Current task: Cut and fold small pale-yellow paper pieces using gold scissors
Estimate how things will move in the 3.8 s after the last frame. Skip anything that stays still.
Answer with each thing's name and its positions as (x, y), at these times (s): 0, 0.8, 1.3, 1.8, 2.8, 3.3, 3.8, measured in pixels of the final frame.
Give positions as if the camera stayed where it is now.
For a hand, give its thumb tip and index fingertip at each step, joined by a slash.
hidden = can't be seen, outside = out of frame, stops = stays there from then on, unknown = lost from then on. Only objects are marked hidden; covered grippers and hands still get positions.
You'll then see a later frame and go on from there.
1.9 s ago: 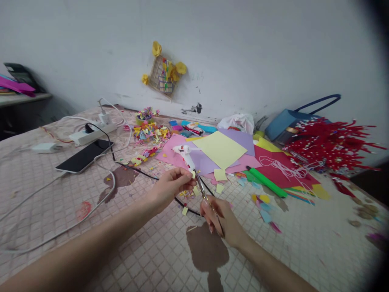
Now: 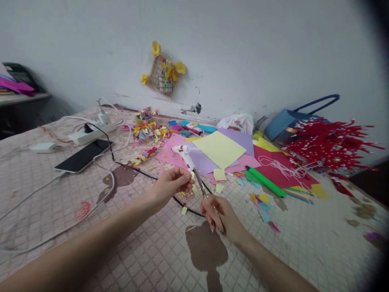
gold scissors: (207, 197) (209, 197) (213, 195) (218, 191) (208, 201) stops
small pale-yellow paper piece: (193, 175) (195, 180) (205, 193) (203, 196) (196, 179) stops
left hand: (193, 176)/(190, 180) (196, 182)/(195, 184) (203, 198)/(210, 202) (203, 195)/(200, 200) (196, 181)/(193, 185) stops
right hand: (203, 199)/(204, 215) (209, 191)/(200, 208) (208, 199)/(211, 206) (207, 198)/(208, 201) (202, 202)/(203, 215) stops

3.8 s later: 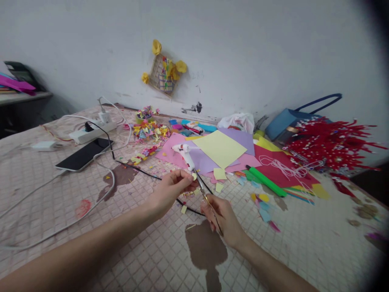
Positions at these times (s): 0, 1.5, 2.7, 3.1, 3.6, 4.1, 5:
gold scissors: (207, 200) (211, 191) (207, 200) stops
small pale-yellow paper piece: (194, 176) (200, 203) (191, 175) stops
left hand: (194, 178)/(192, 181) (204, 203)/(199, 206) (193, 176)/(188, 179) stops
right hand: (200, 201)/(205, 214) (203, 198)/(203, 203) (200, 201)/(207, 214) stops

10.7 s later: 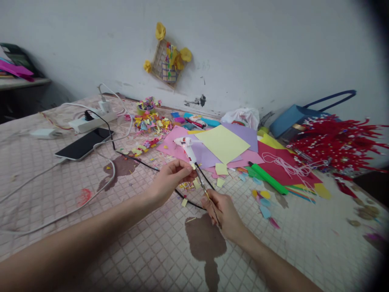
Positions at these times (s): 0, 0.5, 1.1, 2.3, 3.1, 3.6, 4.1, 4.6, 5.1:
gold scissors: (207, 195) (208, 194) (208, 193) (210, 192) (210, 193) (210, 193) (218, 182) stops
small pale-yellow paper piece: (193, 167) (193, 166) (192, 164) (191, 169) (191, 170) (191, 169) (201, 183) (203, 185) (205, 186)
left hand: (193, 169)/(191, 171) (193, 169)/(189, 169) (193, 168)/(190, 170) (194, 171)/(190, 173) (193, 171)/(188, 173) (192, 171)/(187, 172) (201, 183)/(198, 185) (204, 188)/(201, 190) (203, 187)/(202, 187)
right hand: (199, 198)/(207, 210) (200, 197)/(208, 209) (200, 198)/(209, 210) (206, 196)/(210, 211) (206, 196)/(211, 211) (205, 197)/(213, 211) (207, 190)/(204, 190) (207, 188)/(206, 192) (208, 190)/(207, 193)

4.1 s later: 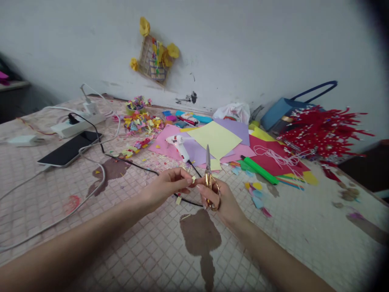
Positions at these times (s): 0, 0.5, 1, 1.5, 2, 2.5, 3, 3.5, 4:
small pale-yellow paper piece: (193, 180) (195, 182) (197, 183) (196, 186) (196, 188) (195, 190) (195, 187) (195, 188) (191, 175)
left hand: (193, 180)/(191, 183) (196, 185)/(193, 187) (195, 184)/(195, 184) (193, 199)/(202, 204) (196, 196)/(198, 203) (197, 190)/(193, 194) (196, 190)/(194, 192) (197, 191)/(194, 193) (192, 177)/(189, 180)
right hand: (199, 186)/(196, 187) (198, 185)/(198, 189) (200, 186)/(200, 189) (204, 183)/(206, 185) (205, 182)/(205, 185) (199, 191)/(200, 191) (199, 186)/(199, 190) (198, 188)/(199, 192) (204, 181)/(200, 194)

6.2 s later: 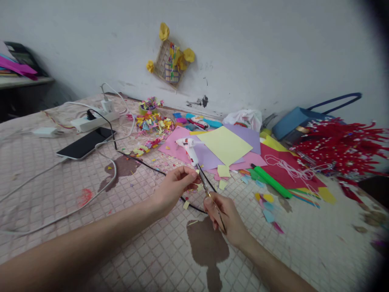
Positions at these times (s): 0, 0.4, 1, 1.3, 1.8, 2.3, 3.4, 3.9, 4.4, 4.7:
gold scissors: (209, 196) (212, 196) (218, 188) (218, 187) (217, 188) (212, 188) (215, 189) (214, 188) (217, 191) (210, 198)
small pale-yellow paper piece: (197, 171) (198, 172) (172, 205) stops
small pale-yellow paper piece: (186, 205) (186, 205) (186, 205) (186, 205) (187, 205) (200, 195) (201, 196) (200, 196) (199, 182) (197, 174)
left hand: (199, 174)/(197, 178) (199, 174)/(196, 177) (169, 200)/(172, 203) (178, 195)/(178, 198) (185, 202)/(188, 205) (201, 195)/(198, 195) (206, 190)/(202, 195) (205, 195)/(199, 197) (201, 182)/(196, 185) (198, 174)/(192, 177)
right hand: (203, 199)/(207, 212) (209, 197)/(210, 212) (217, 188)/(213, 204) (217, 187)/(213, 204) (216, 187)/(213, 203) (203, 199)/(202, 199) (205, 197)/(206, 202) (205, 196)/(205, 201) (212, 190)/(208, 202) (203, 200)/(207, 211)

